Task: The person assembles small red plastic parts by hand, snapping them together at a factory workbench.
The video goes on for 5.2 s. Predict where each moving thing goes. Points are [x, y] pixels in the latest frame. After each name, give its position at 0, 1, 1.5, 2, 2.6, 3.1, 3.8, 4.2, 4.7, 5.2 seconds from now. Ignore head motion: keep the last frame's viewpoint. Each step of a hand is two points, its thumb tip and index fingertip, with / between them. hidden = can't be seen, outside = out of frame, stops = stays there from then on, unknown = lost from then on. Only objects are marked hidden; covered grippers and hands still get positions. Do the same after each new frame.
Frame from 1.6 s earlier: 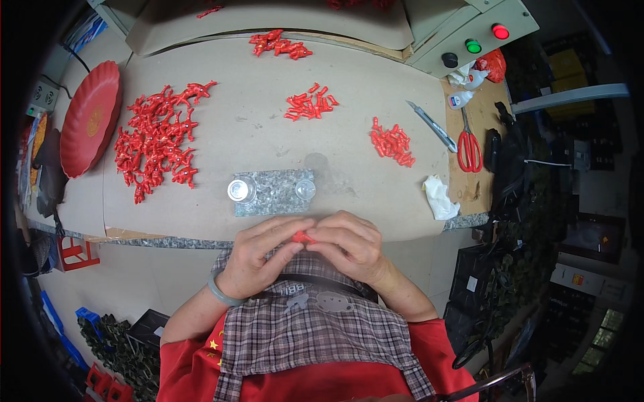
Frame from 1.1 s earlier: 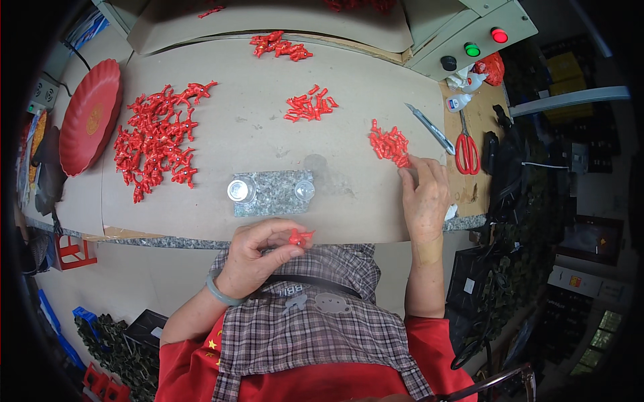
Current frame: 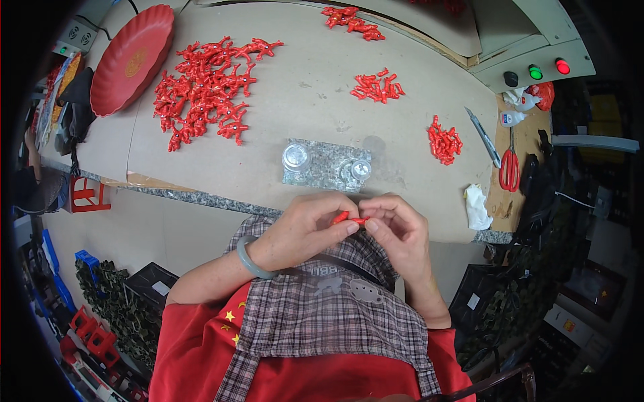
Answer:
small red plastic leg piece: [358, 221] [372, 174] [377, 178] [382, 181] [371, 211] [361, 220] [360, 221] [360, 226] stops
left hand: [353, 227]/[352, 222] [342, 225]/[356, 215] [342, 228]/[355, 211] [342, 222]/[353, 201] [338, 215]/[352, 198] [341, 219]/[356, 202] [346, 227]/[354, 204] [343, 226]/[353, 208] stops
right hand: [367, 221]/[363, 211] [378, 177]/[378, 167] [379, 179]/[375, 168] [386, 185]/[384, 176] [375, 215]/[374, 203] [362, 222]/[363, 215] [357, 223]/[362, 216] [354, 224]/[365, 215] stops

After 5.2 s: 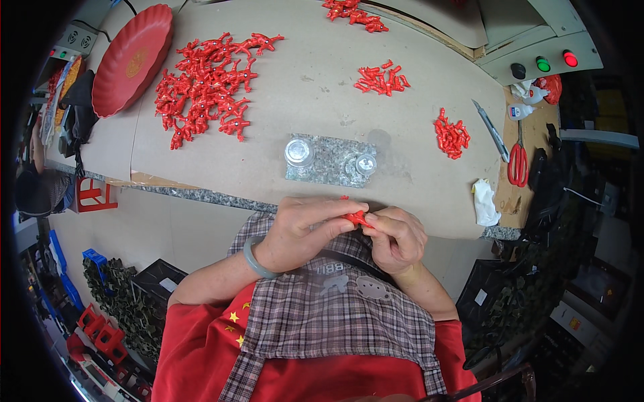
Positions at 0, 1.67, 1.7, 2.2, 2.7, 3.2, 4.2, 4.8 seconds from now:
small red plastic leg piece: [365, 224] [376, 222] [376, 222] [370, 244] [362, 242] hidden hidden hidden
red plastic toy animal body: hidden hidden hidden hidden hidden hidden [338, 41] [297, 129]
left hand: [351, 226]/[359, 206] [357, 233]/[368, 196] [359, 233]/[368, 195] [348, 227]/[354, 208] [337, 218]/[348, 205] [207, 85]/[206, 67] [341, 56]/[342, 35] [303, 155]/[309, 115]
right hand: [356, 224]/[368, 214] [362, 225]/[373, 216] [364, 225]/[374, 216] [389, 211]/[387, 197] [389, 211]/[389, 200] [423, 184]/[420, 177] [412, 85]/[414, 80] [416, 117]/[414, 107]

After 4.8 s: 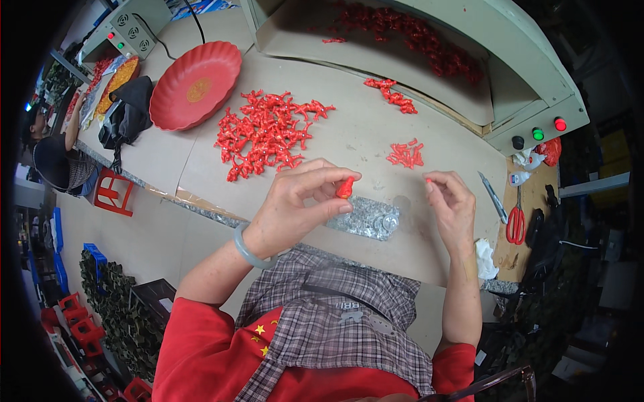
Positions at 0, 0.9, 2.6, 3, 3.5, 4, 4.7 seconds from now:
red plastic toy animal body: [345, 188] [365, 254] [371, 265] [370, 253] stops
small red plastic leg piece: [428, 180] [384, 260] hidden [402, 233] [381, 249] [377, 251] [379, 255]
left hand: [347, 208]/[355, 179] [375, 261]/[376, 259] [365, 273]/[381, 262] [366, 261]/[378, 247] [365, 254]/[376, 236] stops
right hand: [431, 186]/[430, 178] [381, 262]/[386, 252] [402, 234]/[401, 226] [407, 234]/[405, 228] [386, 251]/[387, 244] [375, 256]/[382, 249] [369, 259]/[379, 246]

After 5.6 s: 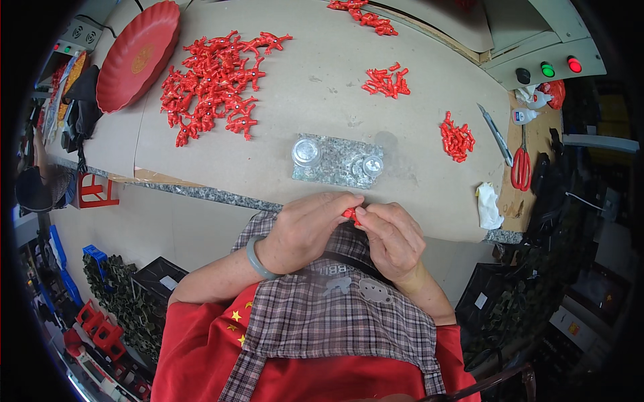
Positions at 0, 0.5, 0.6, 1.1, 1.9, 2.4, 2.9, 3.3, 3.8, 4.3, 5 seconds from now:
small red plastic leg piece: [357, 221] [357, 223] [357, 223] [358, 224] [363, 214] [362, 210] [365, 207] [362, 206] hidden hidden [364, 221]
small red plastic leg piece: hidden hidden hidden hidden hidden hidden hidden hidden [401, 208] [397, 192] [392, 174]
right hand: [357, 218]/[360, 209] [357, 218]/[360, 211] [358, 219]/[361, 211] [362, 217]/[363, 211] [365, 213]/[367, 204] [362, 215]/[363, 203] [457, 166]/[461, 154] [447, 164]/[448, 159] [413, 205]/[407, 201] [374, 222]/[377, 209] [396, 180]/[396, 171]

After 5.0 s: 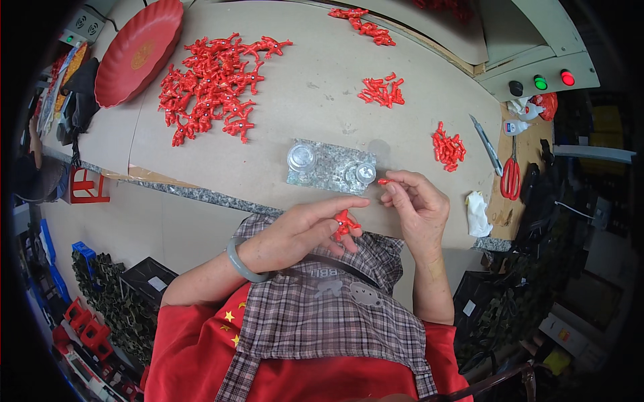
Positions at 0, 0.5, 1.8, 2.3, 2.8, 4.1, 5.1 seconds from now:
small red plastic leg piece: [355, 226] [355, 231] [334, 207] [334, 203] [338, 202] hidden hidden
small red plastic leg piece: [383, 181] [373, 177] [387, 200] [377, 211] [367, 220] [362, 231] [362, 229]
left hand: [339, 225]/[365, 203] [344, 244]/[361, 222] [344, 220]/[353, 206] [343, 216]/[353, 199] [343, 218]/[352, 199] [347, 228]/[355, 207] [347, 227]/[355, 208]
right hand: [387, 187]/[388, 179] [380, 180]/[381, 171] [388, 203]/[385, 193] [381, 216]/[382, 204] [369, 224]/[372, 213] [357, 233]/[364, 226] [354, 225]/[364, 219]

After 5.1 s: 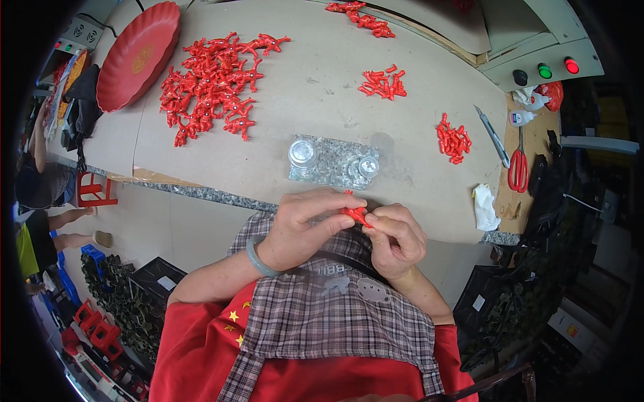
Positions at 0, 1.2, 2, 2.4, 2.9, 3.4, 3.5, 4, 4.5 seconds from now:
red plastic toy animal body: [355, 213] [353, 214] [352, 212] [352, 212] [355, 209] [338, 193] [324, 180] [279, 128] [281, 129]
small red plastic leg piece: [366, 224] [365, 224] [364, 221] [364, 220] [367, 217] [346, 190] [340, 184] [295, 137] [282, 152]
left hand: [351, 222]/[359, 203] [351, 222]/[357, 202] [351, 222]/[357, 202] [351, 221]/[357, 201] [352, 220]/[359, 196] [337, 212]/[344, 176] [323, 198]/[335, 168] [271, 136]/[287, 117] [262, 131]/[274, 111]

